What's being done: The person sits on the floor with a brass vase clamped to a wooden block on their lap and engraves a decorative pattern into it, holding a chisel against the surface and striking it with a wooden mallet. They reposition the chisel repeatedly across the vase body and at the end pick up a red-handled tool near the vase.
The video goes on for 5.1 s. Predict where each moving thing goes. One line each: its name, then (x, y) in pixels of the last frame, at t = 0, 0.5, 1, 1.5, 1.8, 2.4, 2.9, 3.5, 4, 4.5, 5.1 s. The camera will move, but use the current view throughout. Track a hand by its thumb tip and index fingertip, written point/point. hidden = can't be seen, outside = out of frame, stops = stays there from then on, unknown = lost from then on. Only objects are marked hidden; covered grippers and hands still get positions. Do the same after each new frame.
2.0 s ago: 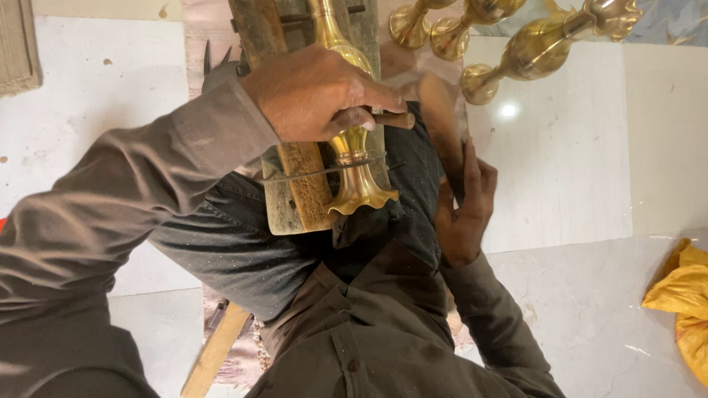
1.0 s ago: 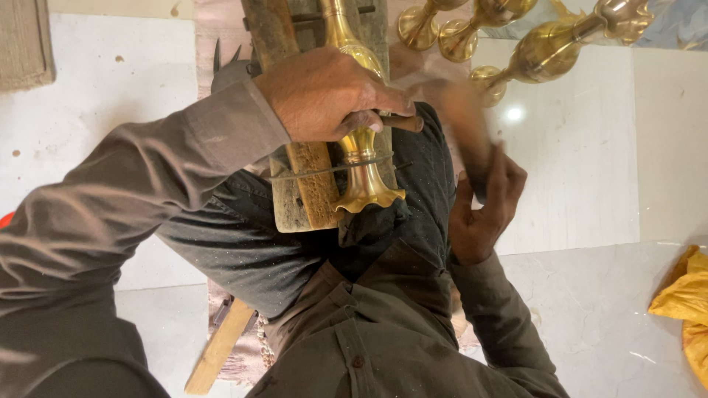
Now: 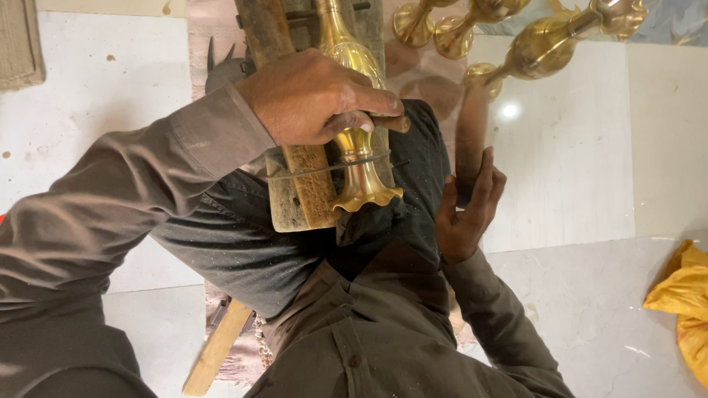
wooden mallet stick: (470, 146) (501, 149) (530, 166) (518, 184) (427, 140) (484, 161) (512, 218) (423, 133) (435, 105) (442, 97) (525, 43)
small engraving chisel: (378, 122) (379, 121) (381, 126) (380, 128) (376, 125) (375, 129) (372, 133) (224, 101) (287, 148) (364, 104) (359, 101)
left hand: (361, 119)/(399, 108) (355, 117)/(399, 117) (365, 127)/(403, 118) (357, 117)/(399, 123) (341, 117)/(392, 116) (338, 114)/(390, 116) (345, 124)/(388, 122) (237, 93)/(217, 72) (303, 144)/(288, 113) (362, 117)/(387, 82) (358, 120)/(377, 83)
right hand: (455, 177)/(492, 150) (470, 165)/(499, 147) (481, 177)/(537, 160) (474, 177)/(502, 162) (445, 185)/(446, 141) (472, 176)/(507, 157) (486, 188)/(522, 178) (435, 180)/(445, 135) (437, 154)/(457, 106) (469, 133)/(467, 83) (491, 102)/(522, 43)

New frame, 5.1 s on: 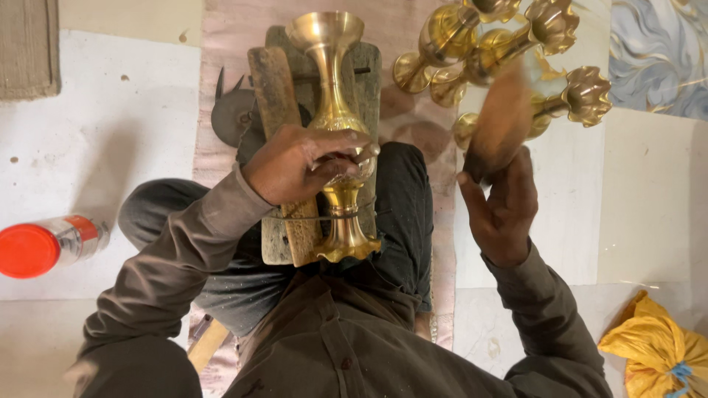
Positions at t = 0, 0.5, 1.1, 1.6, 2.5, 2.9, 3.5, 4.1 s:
wooden mallet stick: (498, 133) (453, 128) (428, 160) (461, 158) (441, 169) (417, 167) (405, 164) (500, 165)
small engraving chisel: (352, 155) (343, 152) (358, 152) (366, 165) (356, 160) (344, 158) (322, 176) (342, 173)
left hand: (349, 170)/(369, 142) (349, 169)/(358, 137) (356, 169)/(377, 139) (362, 178)/(383, 158) (353, 174)/(373, 150) (350, 174)/(362, 136) (344, 177)/(352, 162) (343, 179)/(352, 160)
right hand: (466, 175)/(494, 135) (470, 170)/(487, 126) (451, 197)/(448, 161) (460, 188)/(478, 155) (464, 191)/(470, 163) (441, 200)/(436, 164) (452, 183)/(432, 158) (458, 190)/(500, 165)

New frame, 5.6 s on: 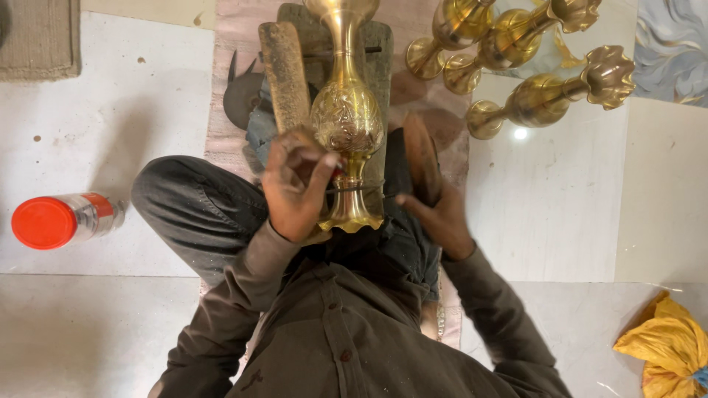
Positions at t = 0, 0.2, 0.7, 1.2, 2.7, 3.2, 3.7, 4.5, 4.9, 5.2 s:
wooden mallet stick: (423, 166) (450, 118) (430, 111) (422, 59) (453, 99) (423, 89) (421, 83) (425, 76) (442, 106) (422, 103)
small engraving chisel: (315, 161) (334, 131) (342, 118) (344, 117) (344, 122) (347, 120) (346, 123) (346, 123) (343, 131) (343, 131)
left hand: (336, 154)/(320, 143) (349, 135)/(325, 101) (358, 129)/(343, 91) (355, 131)/(347, 97) (356, 131)/(349, 102) (354, 134)/(349, 101) (357, 136)/(349, 101) (356, 135)/(348, 103) (353, 138)/(348, 112) (355, 136)/(350, 114)
right hand: (399, 198)/(411, 176) (440, 173)/(463, 126) (462, 131)/(446, 93) (490, 98)/(471, 40) (495, 113)/(449, 84) (480, 126)/(466, 78) (474, 122)/(468, 74) (465, 121)/(469, 72) (462, 111)/(428, 89) (473, 120)/(451, 86)

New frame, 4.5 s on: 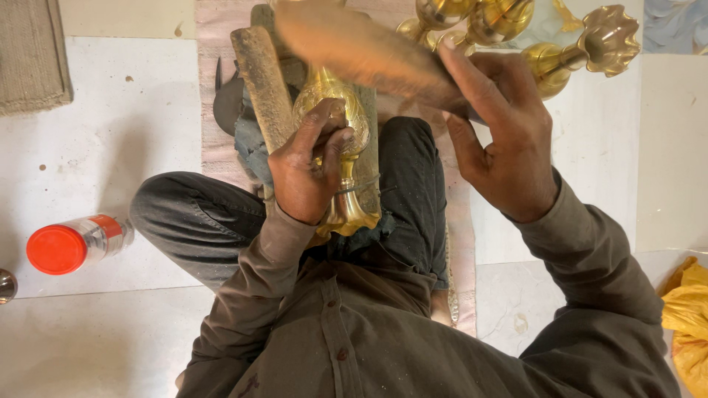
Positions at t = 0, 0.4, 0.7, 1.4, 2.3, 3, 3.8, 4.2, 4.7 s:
wooden mallet stick: (404, 66) (427, 96) (405, 94) (423, 98) (420, 106) (434, 101) (423, 90) (438, 105) (430, 105)
left hand: (345, 133)/(332, 101) (342, 136)/(333, 110) (343, 134)/(335, 112) (343, 135)/(335, 105) (342, 134)/(337, 115) (344, 133)/(335, 106) stops
right hand: (453, 108)/(447, 58) (449, 98)/(408, 80) (461, 106)/(431, 74) (469, 106)/(426, 82) (462, 115)/(428, 92) (479, 115)/(446, 84) (473, 126)/(456, 83) (480, 112)/(445, 86) (469, 119)/(445, 90)

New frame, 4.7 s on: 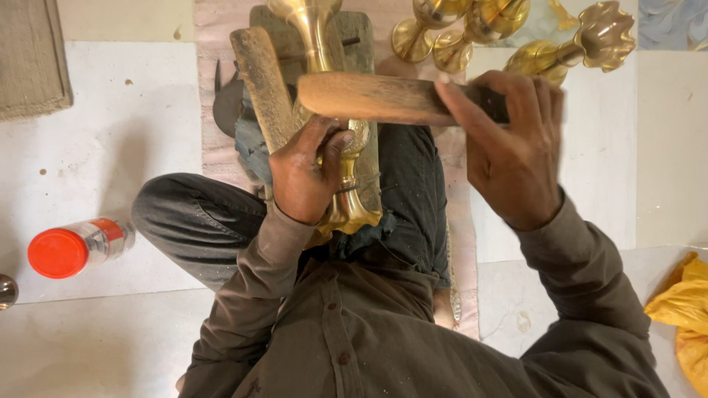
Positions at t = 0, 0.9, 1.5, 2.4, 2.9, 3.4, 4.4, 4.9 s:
wooden mallet stick: (429, 102) (434, 101) (431, 86) (420, 96) (437, 81) (414, 95) (427, 112) (417, 112)
right hand: (468, 116)/(443, 86) (471, 111)/(441, 84) (467, 129)/(473, 72) (471, 123)/(449, 85) (471, 124)/(463, 78) (460, 130)/(453, 88) (470, 128)/(432, 103) (457, 121)/(435, 89)

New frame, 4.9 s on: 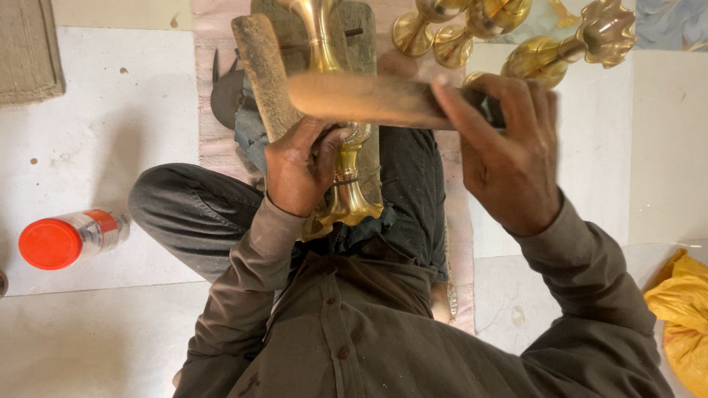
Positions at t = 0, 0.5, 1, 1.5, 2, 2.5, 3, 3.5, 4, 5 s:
right hand: (459, 114)/(440, 81) (462, 119)/(454, 69) (461, 114)/(432, 85) (461, 109)/(438, 75) (470, 114)/(430, 91) (463, 115)/(428, 91) (463, 121)/(435, 96) (472, 127)/(439, 104) (472, 121)/(434, 96) (453, 142)/(463, 93)

